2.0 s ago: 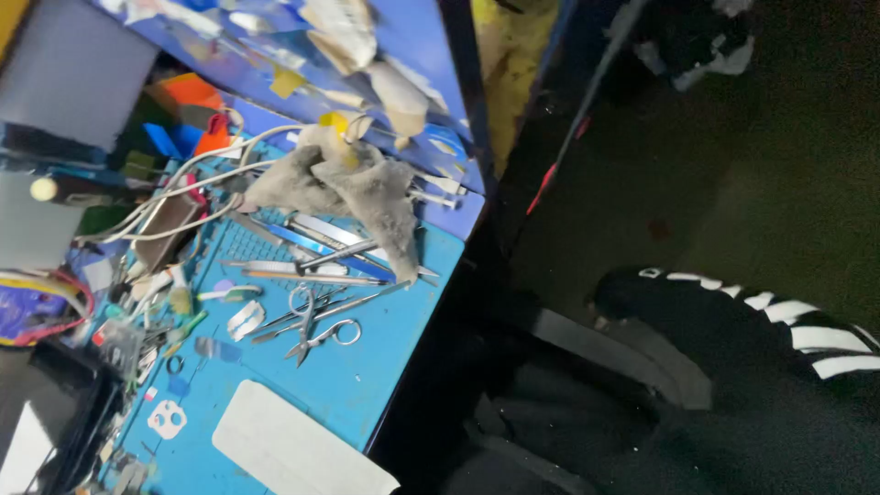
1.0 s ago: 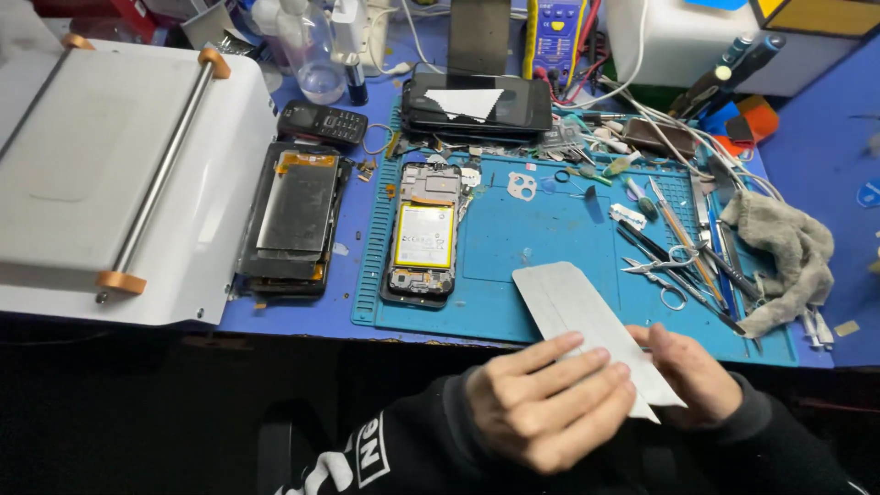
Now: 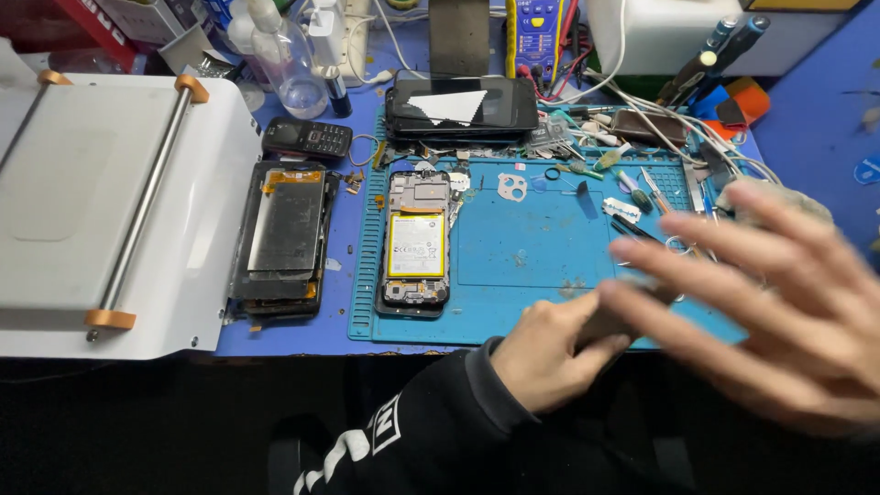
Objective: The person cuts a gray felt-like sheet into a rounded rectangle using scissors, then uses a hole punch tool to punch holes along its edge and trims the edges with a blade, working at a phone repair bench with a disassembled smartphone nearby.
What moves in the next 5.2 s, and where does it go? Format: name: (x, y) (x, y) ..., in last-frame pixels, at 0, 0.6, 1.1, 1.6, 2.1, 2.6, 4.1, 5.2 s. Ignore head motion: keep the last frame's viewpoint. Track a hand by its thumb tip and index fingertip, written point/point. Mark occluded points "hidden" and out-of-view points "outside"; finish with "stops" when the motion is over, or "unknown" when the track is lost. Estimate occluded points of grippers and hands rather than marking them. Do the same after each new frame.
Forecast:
gray rectangular sheet: (619, 313) (556, 307) (557, 310) (569, 311) (573, 329) (583, 338) (575, 349) (574, 357)
small metal scissors: (647, 267) (647, 267) (663, 269) (653, 271) (703, 254) (668, 229) (700, 276) (655, 284)
left hand: (613, 349)/(629, 277) (547, 253)/(581, 242) (558, 262)/(577, 240) (560, 268)/(580, 246) (564, 276)/(583, 253) (573, 282)/(590, 266) (574, 279)/(595, 264) (578, 281)/(597, 267)
right hand: (663, 331)/(628, 292) (677, 276)/(671, 238) (689, 292)/(675, 263) (661, 295)/(664, 268) (659, 270)/(676, 242) (609, 252)/(638, 212) (659, 307)/(645, 259) (644, 324)/(641, 269)

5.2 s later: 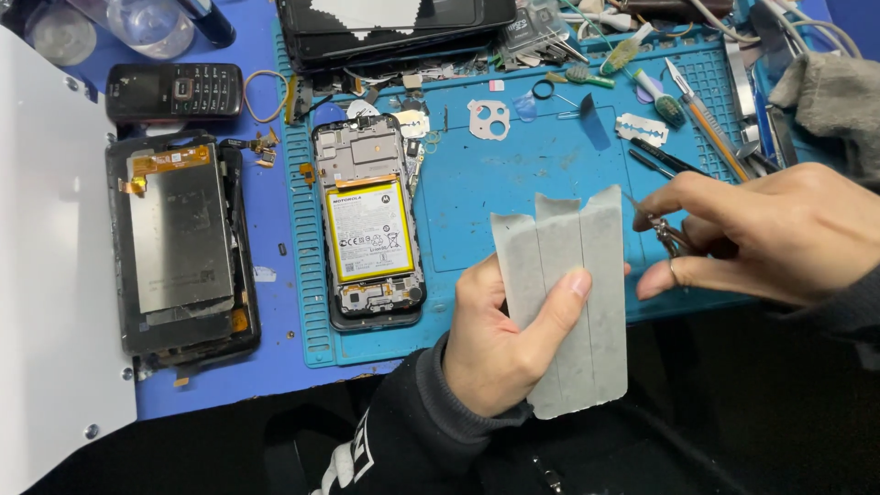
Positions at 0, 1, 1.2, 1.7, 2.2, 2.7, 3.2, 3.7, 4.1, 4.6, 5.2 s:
gray rectangular sheet: (565, 305) (568, 307) (574, 312) (576, 320) (584, 334) (588, 339) stops
small metal scissors: (664, 234) (658, 245) (654, 247) (667, 252) (703, 262) (694, 269) (698, 265) (697, 266) (683, 265) stops
left hand: (580, 279)/(604, 251) (581, 280)/(606, 253) (587, 289)/(606, 262) (588, 294)/(616, 271) (605, 309)/(632, 295) (608, 322)/(632, 306) stops
right hand: (656, 296)/(650, 223) (641, 314)/(664, 247) (641, 319)/(661, 249) (667, 330)/(682, 261) (728, 316)/(707, 267) (735, 335)/(699, 271) (747, 321)/(710, 258) (741, 331)/(693, 257) (731, 334)/(685, 250) (742, 321)/(697, 251) (709, 325)/(675, 240)

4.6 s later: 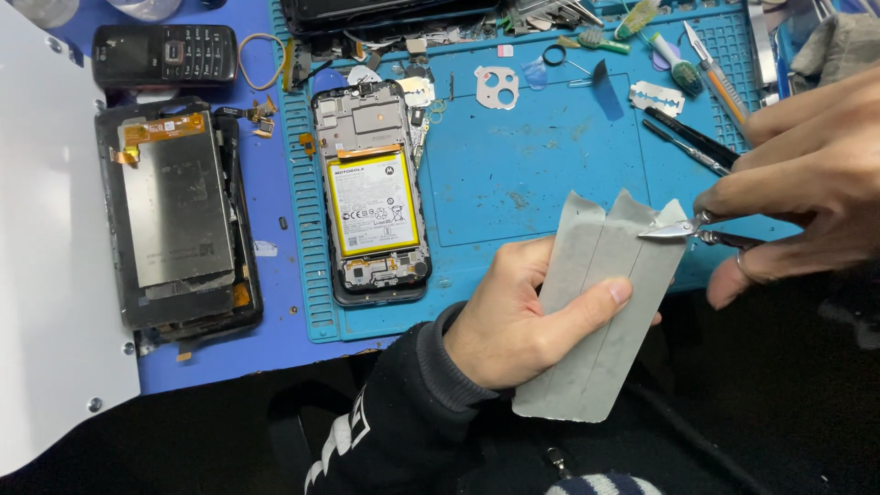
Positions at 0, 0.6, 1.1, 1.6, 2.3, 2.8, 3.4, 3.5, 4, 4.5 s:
small metal scissors: (696, 230) (691, 231) (686, 229) (673, 231) (722, 208) (703, 236) (692, 237) (688, 238) (687, 235) (689, 226)
right hand: (753, 292)/(711, 219) (720, 295)/(691, 206) (731, 290)/(702, 213) (716, 300)/(671, 206) (751, 291)/(696, 194) (755, 315)/(699, 219) (744, 318)/(694, 222) (737, 318)/(688, 223) (743, 306)/(688, 220) (744, 285)/(682, 231)

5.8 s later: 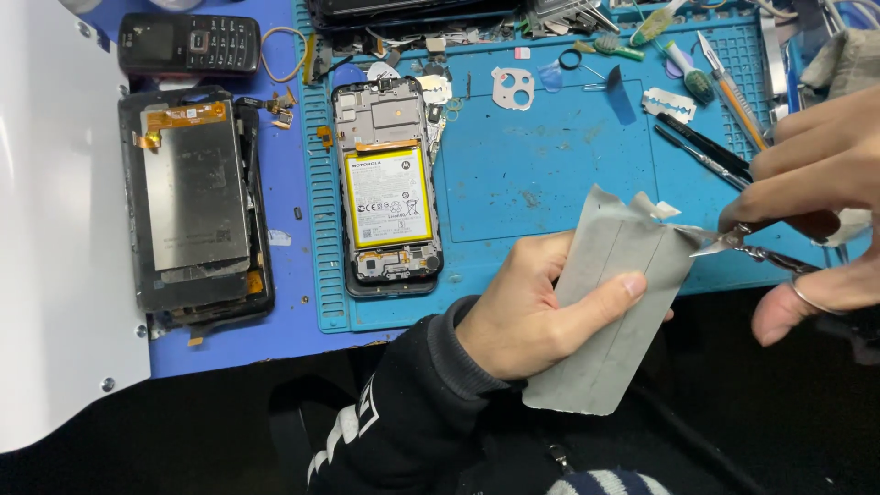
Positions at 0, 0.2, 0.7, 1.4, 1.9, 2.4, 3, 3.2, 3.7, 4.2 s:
small metal scissors: (733, 239) (740, 234) (692, 230) (714, 230) (684, 236) (681, 233) (686, 223) (682, 229) (690, 228) (680, 225)
right hand: (793, 326)/(730, 236) (794, 321)/(737, 236) (735, 311)/(687, 213) (753, 314)/(718, 225) (723, 311)/(685, 222) (722, 308)/(689, 223) (734, 288)/(675, 215) (713, 304)/(673, 215) (735, 293)/(686, 219) (715, 302)/(672, 222)

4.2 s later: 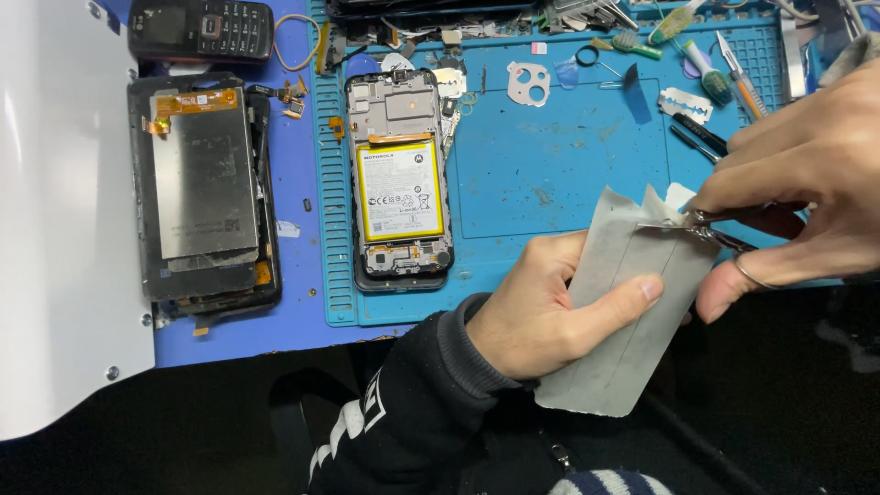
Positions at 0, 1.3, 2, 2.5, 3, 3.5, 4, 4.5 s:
small metal scissors: (696, 226) (706, 223) (708, 231) (741, 230) (705, 234) (705, 233) (706, 234) (696, 235)
left hand: (651, 292)/(667, 275) (653, 296)/(666, 283) (655, 298)/(670, 276) (655, 293)/(672, 193) (658, 296)/(661, 186) (661, 299)/(662, 201) (660, 303)/(660, 191) (658, 308)/(633, 169)
right hand: (728, 304)/(687, 222) (757, 289)/(697, 229) (754, 315)/(717, 234) (782, 313)/(745, 243) (744, 314)/(717, 236) (742, 313)/(711, 236) (735, 314)/(712, 235) (722, 306)/(696, 229)

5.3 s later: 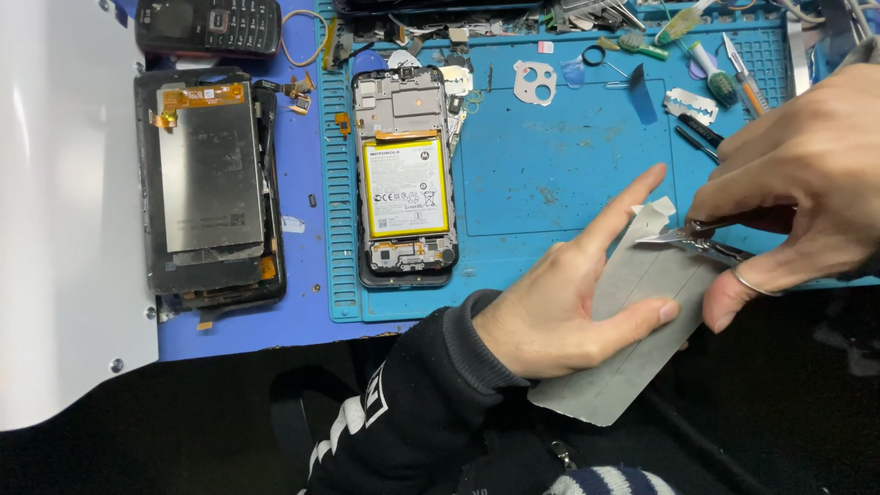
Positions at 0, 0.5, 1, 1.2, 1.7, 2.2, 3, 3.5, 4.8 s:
gray rectangular sheet: (634, 323) (634, 326) (632, 333) (631, 334) (670, 315) (656, 182) (598, 187) (584, 216) (585, 215)
small metal scissors: (697, 237) (709, 234) (696, 236) (702, 236) (772, 202) (853, 156) (776, 206) (799, 212) (743, 225)
left hand: (670, 315)/(649, 170) (670, 321)/(647, 173) (675, 328)/(648, 173) (674, 329)/(646, 174) (683, 331)/(678, 176) (638, 263)/(617, 134) (594, 213)/(592, 167) (632, 235)/(639, 179) (642, 236)/(640, 179)
right hand: (732, 312)/(693, 234) (761, 292)/(713, 237) (757, 303)/(691, 229) (757, 296)/(708, 230) (811, 260)/(776, 221) (801, 236)/(813, 194) (726, 255)/(742, 237) (761, 277)/(758, 232) (689, 292)/(730, 241)

